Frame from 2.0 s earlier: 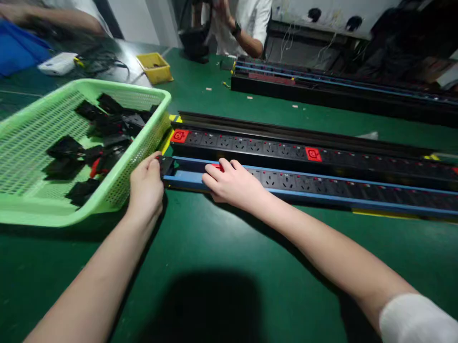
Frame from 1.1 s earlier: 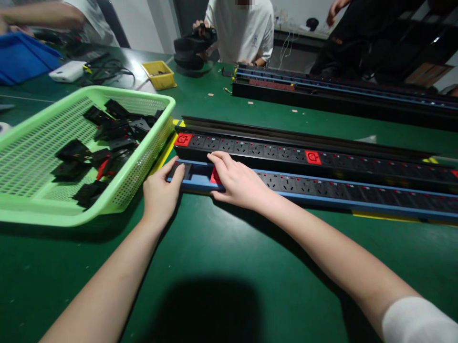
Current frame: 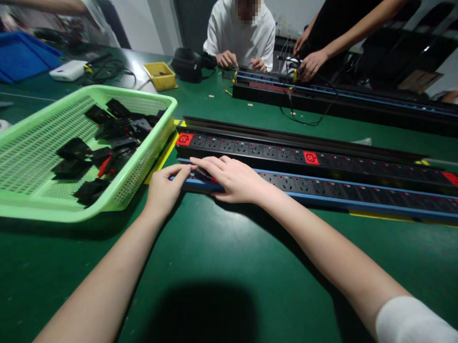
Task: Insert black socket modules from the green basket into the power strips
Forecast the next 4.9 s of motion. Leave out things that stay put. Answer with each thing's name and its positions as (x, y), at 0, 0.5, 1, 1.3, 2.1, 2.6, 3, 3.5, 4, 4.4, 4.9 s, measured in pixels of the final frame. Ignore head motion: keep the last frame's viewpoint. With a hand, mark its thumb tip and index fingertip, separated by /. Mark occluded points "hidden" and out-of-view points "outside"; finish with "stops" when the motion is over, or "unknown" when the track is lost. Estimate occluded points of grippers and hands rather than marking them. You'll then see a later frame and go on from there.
left hand: (191, 168)/(194, 171) (174, 161)/(176, 163) (165, 160)/(168, 160) (165, 160)/(168, 160) (172, 161)/(175, 163) (173, 156)/(176, 156) (93, 143)/(92, 150) (106, 157)/(110, 159) (122, 162)/(119, 165) (125, 164)/(124, 162) (127, 172)/(123, 165)
right hand: (214, 188)/(192, 161) (214, 188)/(190, 164) (216, 188)/(192, 168) (215, 188)/(189, 174) (214, 191)/(210, 180) stops

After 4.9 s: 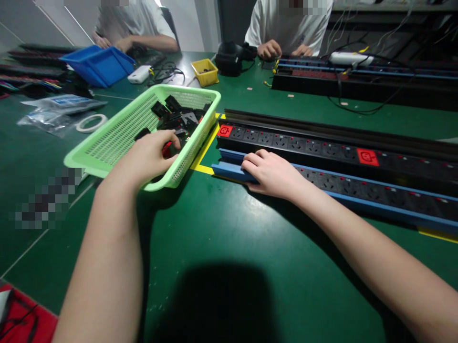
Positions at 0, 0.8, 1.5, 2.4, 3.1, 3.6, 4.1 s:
black socket module: hidden (165, 145) (211, 158) stops
left hand: (180, 157)/(177, 151) (177, 153)/(166, 134) (207, 149)/(211, 144) stops

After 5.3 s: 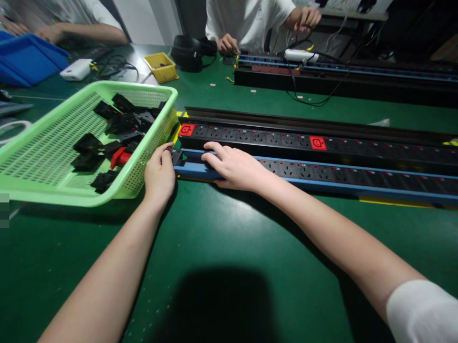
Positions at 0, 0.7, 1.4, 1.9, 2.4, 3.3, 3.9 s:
black socket module: (177, 157) (180, 158) (182, 159) (187, 160) (199, 161) (206, 161) (203, 162)
left hand: (167, 151)/(174, 144) (175, 153)/(176, 148) (182, 154)/(179, 146) (189, 156)/(180, 157) (193, 157)/(187, 169) (193, 157)/(199, 155) (195, 164)/(185, 147)
right hand: (219, 177)/(205, 159) (217, 177)/(209, 148) (217, 178)/(212, 150) (217, 178)/(212, 150) (217, 178)/(211, 150) (216, 178)/(212, 152) (215, 174)/(213, 157)

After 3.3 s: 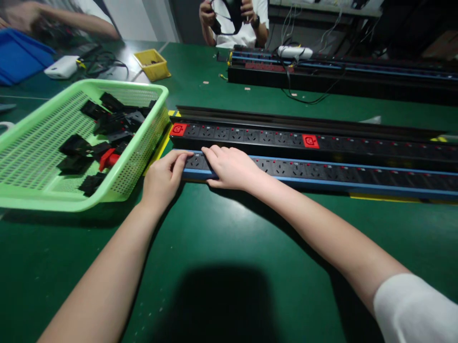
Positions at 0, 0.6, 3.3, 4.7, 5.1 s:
red socket module: hidden hidden (112, 157) (105, 151) (105, 154)
left hand: (183, 159)/(190, 155) (186, 165)/(175, 148) (124, 168)/(120, 156) (118, 159)/(111, 152) unknown

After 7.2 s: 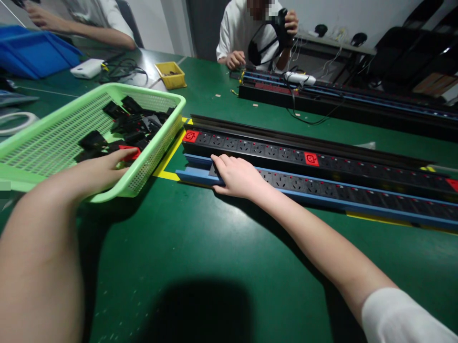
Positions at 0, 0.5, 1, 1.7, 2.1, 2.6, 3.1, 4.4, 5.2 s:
red socket module: hidden (119, 145) (164, 144) (173, 159) (173, 161) (175, 162) (174, 160) (179, 161) (202, 167)
right hand: (216, 185)/(213, 157) (216, 185)/(213, 157) (215, 185)/(212, 157) (215, 185)/(213, 157) (216, 185)/(213, 157) (216, 185)/(212, 157) (216, 185)/(213, 157) (216, 185)/(212, 156) (210, 185)/(201, 159)

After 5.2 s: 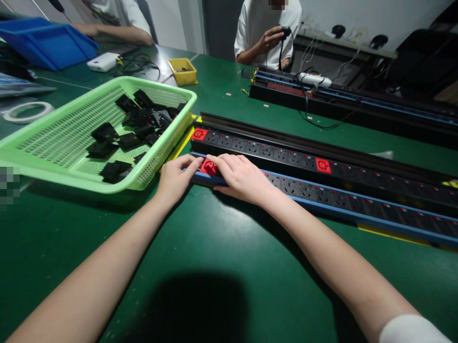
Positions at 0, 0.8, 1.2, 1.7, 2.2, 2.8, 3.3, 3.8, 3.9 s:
red socket module: hidden hidden (266, 177) (266, 178) (273, 182) (277, 183) stops
left hand: (201, 161)/(201, 168) (201, 161)/(199, 172) (202, 164)/(204, 172) (188, 151)/(196, 163) (189, 153)/(196, 166) (186, 150)/(186, 129) (141, 145)/(132, 122) (144, 161)/(150, 149) (143, 159)/(149, 146)
right hand: (216, 186)/(208, 159) (216, 185)/(210, 167) (218, 184)/(212, 160) (216, 185)/(204, 167) (218, 184)/(216, 174) (217, 184)/(220, 176) stops

